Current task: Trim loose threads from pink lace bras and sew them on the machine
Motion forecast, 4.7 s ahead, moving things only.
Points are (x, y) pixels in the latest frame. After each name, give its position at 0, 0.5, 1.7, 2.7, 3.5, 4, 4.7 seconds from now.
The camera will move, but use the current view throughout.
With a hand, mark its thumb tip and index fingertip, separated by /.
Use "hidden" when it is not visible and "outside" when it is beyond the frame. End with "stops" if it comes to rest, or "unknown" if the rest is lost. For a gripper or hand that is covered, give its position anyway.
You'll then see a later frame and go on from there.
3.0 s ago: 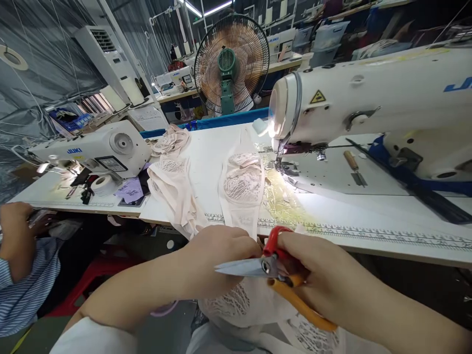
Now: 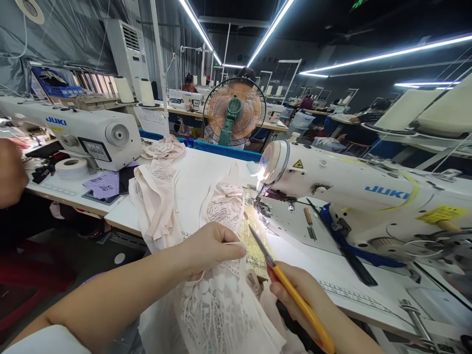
red and orange handled scissors: (279, 273) (268, 308) (284, 283) (254, 325) (302, 314) (329, 307) (260, 229)
pink lace bra: (225, 310) (209, 324) (220, 326) (202, 339) (246, 336) (265, 334) (265, 334)
pink lace bra: (225, 205) (225, 205) (225, 205) (225, 205) (225, 205) (227, 222) (232, 234)
left hand: (245, 253)/(221, 252) (235, 250)/(217, 265) (229, 251)/(219, 265) (226, 252)/(221, 254) unknown
right hand: (265, 277)/(280, 292) (256, 328)/(278, 325) (274, 289)/(301, 304) (250, 331)/(267, 337) unknown

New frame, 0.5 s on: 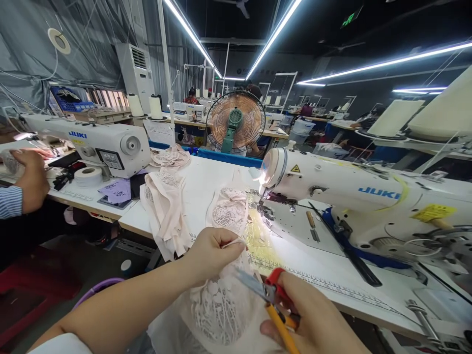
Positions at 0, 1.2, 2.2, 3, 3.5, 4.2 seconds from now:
red and orange handled scissors: (273, 298) (288, 278) (261, 317) (306, 308) (332, 302) (263, 229)
pink lace bra: (221, 305) (230, 309) (215, 317) (254, 323) (272, 326) (272, 326)
pink lace bra: (229, 210) (229, 210) (229, 210) (229, 210) (232, 224) (237, 232)
left hand: (241, 244)/(226, 258) (236, 247)/(227, 260) (233, 246)/(228, 249) unknown
right hand: (263, 316)/(283, 312) (279, 284)/(304, 297) (258, 324)/(273, 327) unknown

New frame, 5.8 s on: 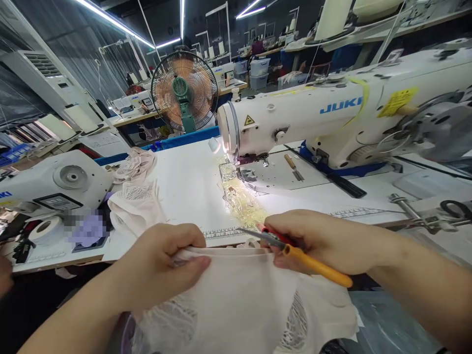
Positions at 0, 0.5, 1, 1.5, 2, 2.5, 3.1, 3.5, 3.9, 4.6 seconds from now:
red and orange handled scissors: (289, 249) (268, 212) (282, 213) (287, 201) (286, 196) (295, 206) (282, 185) (275, 190) (273, 192) (315, 229)
pink lace bra: (225, 300) (222, 249) (237, 258) (250, 263) (251, 262) (248, 252) (247, 258) (249, 254) (245, 265) (242, 252)
left hand: (203, 258)/(199, 264) (205, 230)/(205, 233) (254, 228)/(258, 234) (253, 240)/(267, 235) (244, 241)/(255, 239) (246, 231)/(242, 232) (252, 233)/(242, 230) (254, 230)/(241, 227) (254, 219)/(255, 218) (248, 208)/(242, 218)
right hand: (275, 261)/(295, 254) (275, 219)/(279, 216) (283, 222)/(294, 216) (284, 212)/(304, 207) (288, 213)/(300, 207) (288, 217)/(308, 210) (271, 208)/(277, 197) (261, 212)/(284, 197) (267, 209)/(280, 202) (309, 248)/(316, 240)

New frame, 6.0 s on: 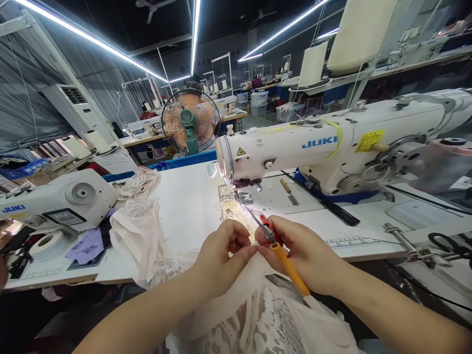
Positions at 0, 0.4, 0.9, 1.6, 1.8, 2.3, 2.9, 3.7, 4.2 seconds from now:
red and orange handled scissors: (277, 248) (329, 229) (257, 272) (281, 264) (287, 261) (298, 226) (281, 229) (254, 236) (260, 233)
pink lace bra: (229, 295) (233, 274) (221, 307) (209, 304) (220, 295) (240, 316) (241, 305) (211, 289) (205, 303)
left hand: (251, 248)/(247, 241) (212, 257)/(217, 257) (231, 269)/(236, 274) (180, 251)/(176, 236) (197, 251)/(189, 227) (238, 254)/(238, 224) (240, 249)/(243, 259) (185, 225)/(185, 228) (173, 240)/(176, 240)
right hand: (259, 250)/(268, 247) (292, 234)/(303, 234) (244, 276)/(257, 274) (242, 268)/(262, 269) (252, 274)/(269, 275) (248, 249)/(257, 238) (237, 253)/(251, 243) (244, 243)/(237, 230) (225, 281)/(218, 282)

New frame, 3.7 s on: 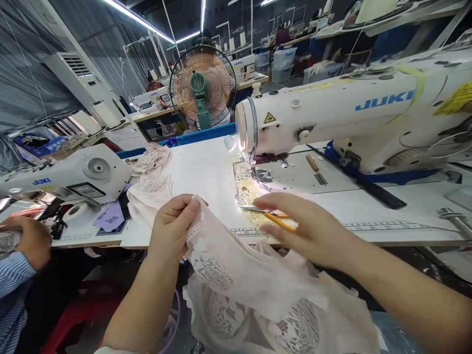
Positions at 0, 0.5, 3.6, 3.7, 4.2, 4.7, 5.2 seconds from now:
pink lace bra: (232, 265) (225, 277) hidden (230, 264) (239, 259) (246, 272) (252, 281)
left hand: (202, 201)/(201, 204) (190, 215)/(193, 215) unknown
right hand: (263, 221)/(255, 207) (246, 258)/(237, 258) unknown

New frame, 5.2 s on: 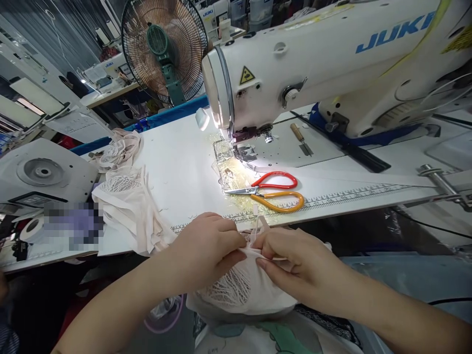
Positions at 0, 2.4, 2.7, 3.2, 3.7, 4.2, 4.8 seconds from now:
pink lace bra: (240, 285) (239, 300) (252, 304) (240, 298) (211, 288) (213, 342) (227, 292)
left hand: (243, 252)/(243, 255) (244, 236)/(242, 241) (255, 239)/(255, 242) (255, 241)/(237, 256) (220, 223)/(201, 243) (186, 260)/(188, 276) (192, 235)/(193, 240)

